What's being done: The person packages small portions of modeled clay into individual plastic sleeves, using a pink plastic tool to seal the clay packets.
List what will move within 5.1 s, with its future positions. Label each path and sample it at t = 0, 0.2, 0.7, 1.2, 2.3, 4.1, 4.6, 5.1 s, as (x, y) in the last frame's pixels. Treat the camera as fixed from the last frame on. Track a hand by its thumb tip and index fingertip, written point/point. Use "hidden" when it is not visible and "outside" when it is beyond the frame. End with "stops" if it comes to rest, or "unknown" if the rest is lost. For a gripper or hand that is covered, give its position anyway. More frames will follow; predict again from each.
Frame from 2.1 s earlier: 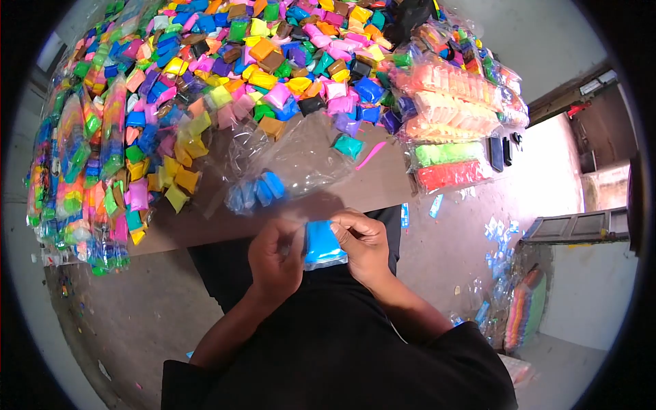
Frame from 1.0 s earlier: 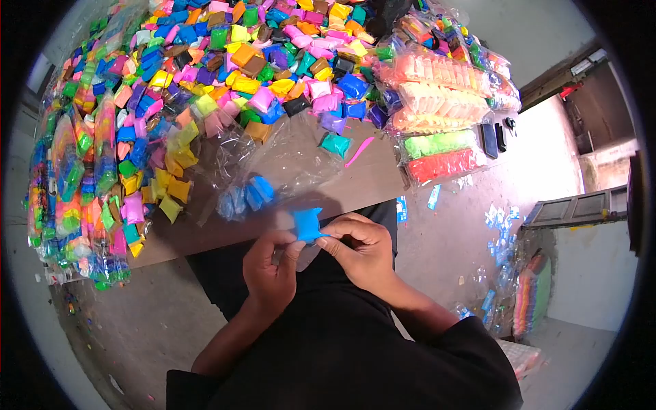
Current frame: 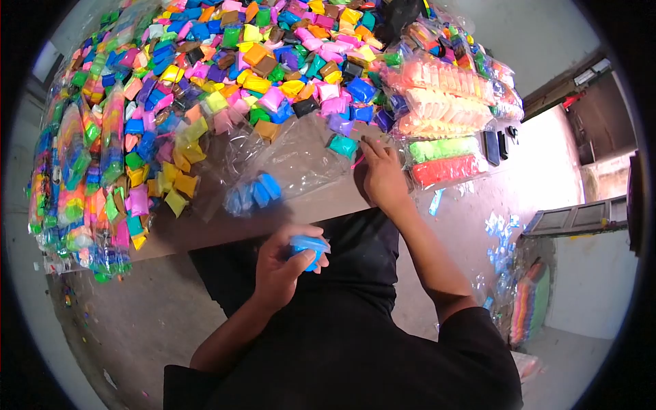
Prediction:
pink plastic clay tool: (362, 157) (364, 165) (360, 196) (359, 195) (365, 229) stops
left hand: (311, 251)/(318, 232) (302, 251)/(314, 240) (302, 238)/(308, 245) (301, 236)/(307, 243) (303, 236)/(306, 238) unknown
right hand: (365, 164)/(365, 148) (366, 165)/(366, 153) (366, 194)/(369, 191) (368, 202)/(368, 195) (358, 234)/(358, 227) (354, 238)/(356, 233) (355, 238)/(357, 233) unknown

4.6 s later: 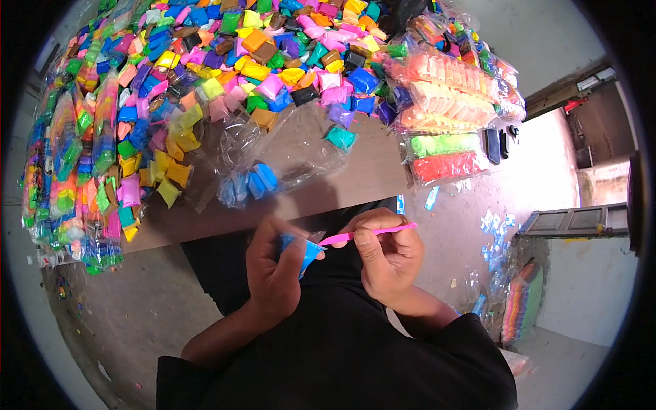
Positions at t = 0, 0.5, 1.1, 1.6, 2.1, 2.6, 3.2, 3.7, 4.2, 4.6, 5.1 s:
pink plastic clay tool: (368, 233) (369, 234) (370, 235) (370, 236) (370, 237) (370, 238) (351, 227) (350, 229) (348, 229) (347, 231) (350, 236)
left hand: (300, 240)/(302, 236) (300, 240)/(302, 238) (301, 240)/(301, 239) (298, 239)/(298, 237) (297, 240)/(299, 239) (298, 241)/(299, 239) (309, 244)/(311, 254) (310, 246)/(310, 255) (310, 244)/(308, 250) (313, 246)/(304, 251) (314, 252)/(306, 253)

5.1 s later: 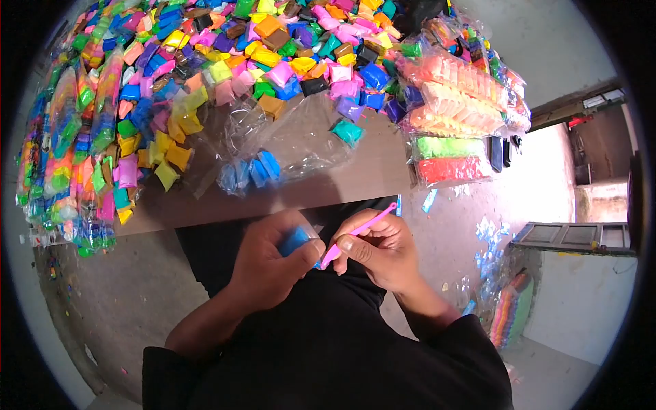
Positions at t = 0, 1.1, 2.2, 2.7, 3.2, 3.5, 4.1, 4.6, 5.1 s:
blue clay packet: (298, 245) (307, 255) (316, 260) (316, 262) (319, 264) (318, 265) (317, 265) stops
pink plastic clay tool: (358, 232) (360, 254) (359, 259) (369, 260) (368, 259) (362, 262) (369, 261) (366, 267) (371, 241)
left hand: (319, 246)/(311, 246) (292, 228)/(298, 236) (303, 239)/(304, 249) (301, 238)/(305, 249) (303, 241)/(308, 250) (303, 244)/(306, 253) (301, 242)/(305, 254) (305, 245)/(308, 256) (299, 246)/(303, 256)
right hand: (346, 243)/(338, 238) (339, 252)/(352, 245) (338, 251)/(351, 253) (342, 254)/(358, 252) (349, 253)/(364, 251) (341, 256)/(355, 253) (347, 256)/(363, 252) (346, 260)/(360, 258) (347, 237)/(357, 233)

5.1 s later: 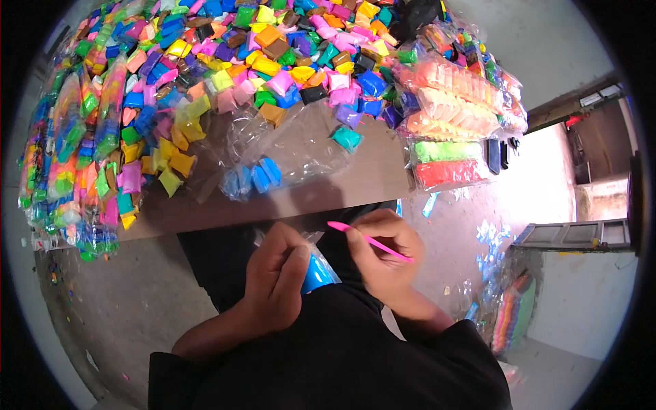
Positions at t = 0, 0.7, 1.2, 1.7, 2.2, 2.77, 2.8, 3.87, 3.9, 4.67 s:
blue clay packet: (316, 270) (319, 269) (318, 269) (316, 270) (313, 262) (315, 266) (315, 266) (312, 272) (312, 272) (303, 261)
pink plastic clay tool: (370, 241) (371, 259) (362, 261) (357, 255) (376, 247) (372, 241) (372, 241) (361, 244) (360, 246) (354, 249)
left hand: (301, 247)/(304, 257) (307, 246)/(308, 257) (306, 247)/(308, 256) (301, 247)/(304, 257) (304, 240)/(305, 248) (304, 242)/(314, 256) (305, 242)/(314, 257) (312, 248)/(312, 262) (313, 249)/(311, 262) (314, 256)/(310, 262)
right hand: (346, 238)/(356, 234) (347, 254)/(361, 252) (337, 258)/(350, 251) (337, 253)/(347, 252) (356, 248)/(358, 237) (343, 249)/(338, 240) (344, 249)/(339, 240) (342, 259)/(336, 260) stops

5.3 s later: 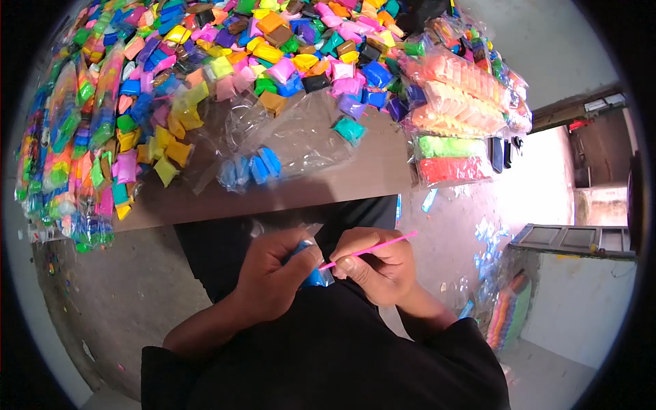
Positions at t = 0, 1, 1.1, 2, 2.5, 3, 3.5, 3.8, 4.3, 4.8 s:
blue clay packet: (311, 264) (310, 252) (317, 254) (318, 250) (318, 247) (318, 253) (315, 261) (313, 264) stops
pink plastic clay tool: (368, 250) (367, 259) (369, 256) (372, 241) (382, 248) (386, 233) (383, 239) (380, 246) stops
left hand: (316, 250)/(311, 267) (320, 270)/(325, 274) (321, 274)/(324, 259) (322, 251)/(323, 239) (319, 241)/(317, 236) (317, 244)/(317, 233) (312, 245)/(311, 237) (309, 244)/(309, 240) (309, 246)/(310, 243) (309, 248)/(312, 246)
right hand: (341, 265)/(337, 263) (331, 262)/(333, 262) (333, 261)/(337, 258) (343, 244)/(339, 236) (358, 245)/(354, 222) (359, 238)/(348, 234) (354, 246)/(344, 241) (350, 256)/(340, 251) stops

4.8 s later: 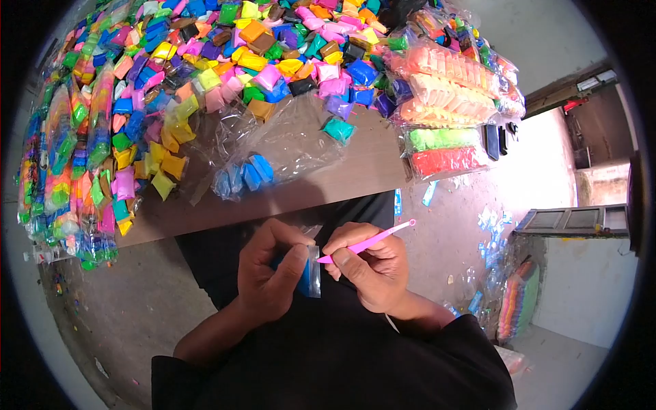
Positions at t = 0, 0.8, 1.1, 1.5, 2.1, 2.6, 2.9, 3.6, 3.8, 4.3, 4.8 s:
blue clay packet: (305, 270) (305, 273) (301, 273) (301, 277) (301, 278) (304, 273) (303, 269) (299, 272) (299, 271) (291, 269) (309, 268)
pink plastic clay tool: (366, 244) (362, 259) (357, 263) (358, 267) (359, 268) (358, 265) (363, 253) (352, 246) (350, 243) (360, 279) (373, 313)
left hand: (299, 249)/(303, 247) (302, 255)/(299, 247) (296, 252)/(300, 251) (295, 253)/(300, 259) (295, 254)/(298, 255) (296, 253)/(300, 254) (297, 252)/(296, 245) (300, 263)/(293, 253) (302, 262)/(294, 253) (312, 264)/(303, 254) (319, 292)/(322, 301)
right hand: (336, 257)/(326, 252) (326, 261)/(330, 252) (323, 260)/(325, 252) (322, 265)/(324, 257) (322, 276)/(322, 268) (322, 263)/(318, 254) (329, 265)/(320, 254) (321, 265)/(318, 258) (319, 265)/(313, 259) (321, 262)/(318, 249) (331, 284)/(335, 281)

